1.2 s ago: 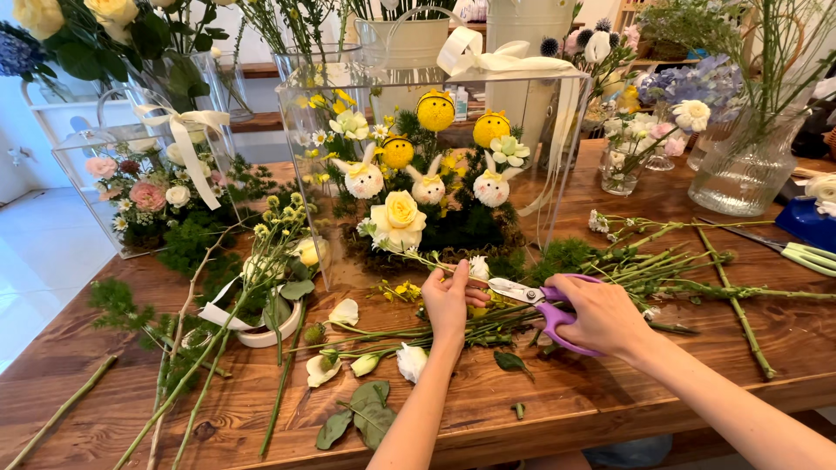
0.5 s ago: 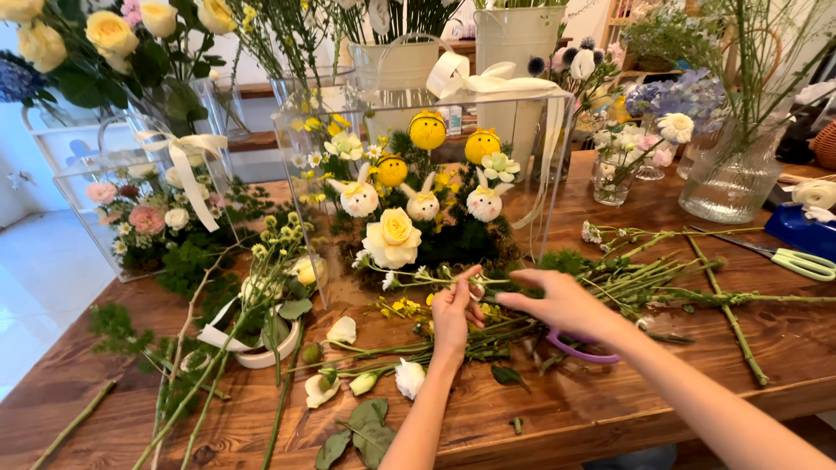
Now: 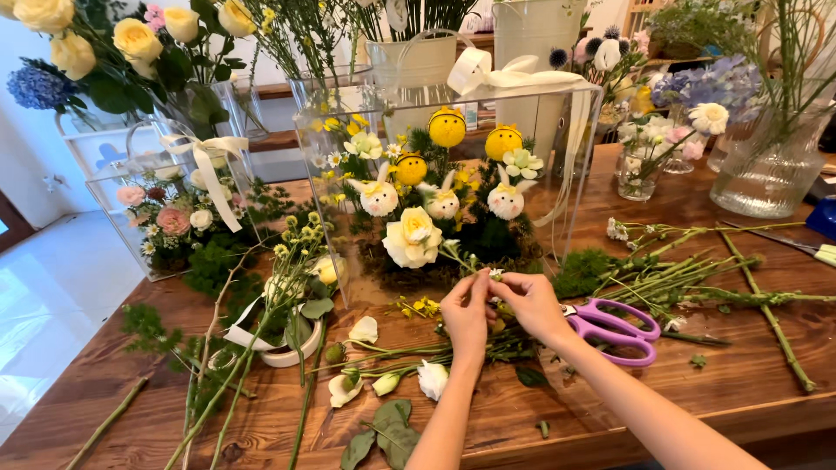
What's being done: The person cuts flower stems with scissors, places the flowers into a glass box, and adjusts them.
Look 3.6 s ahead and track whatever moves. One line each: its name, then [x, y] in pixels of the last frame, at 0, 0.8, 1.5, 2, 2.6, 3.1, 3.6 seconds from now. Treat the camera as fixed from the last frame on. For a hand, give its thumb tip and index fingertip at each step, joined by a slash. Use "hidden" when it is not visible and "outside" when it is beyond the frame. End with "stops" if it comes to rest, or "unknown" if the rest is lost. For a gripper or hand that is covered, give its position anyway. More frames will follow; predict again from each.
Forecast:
small white daisy sprig: [457, 257] [478, 243] [498, 243] [513, 243] [480, 242] [454, 248] [415, 242]
left hand: [484, 275]/[489, 271] [496, 284]/[498, 299] [497, 285]/[498, 284] [468, 281]/[480, 294] [479, 284]/[483, 295] [460, 285]/[466, 289] [393, 250]/[403, 262]
right hand: [486, 282]/[486, 295] [512, 313]/[499, 291] [498, 310]/[495, 301] [502, 311]/[499, 306] [495, 315]/[496, 312] [485, 314]/[484, 307] [454, 305]/[453, 314]

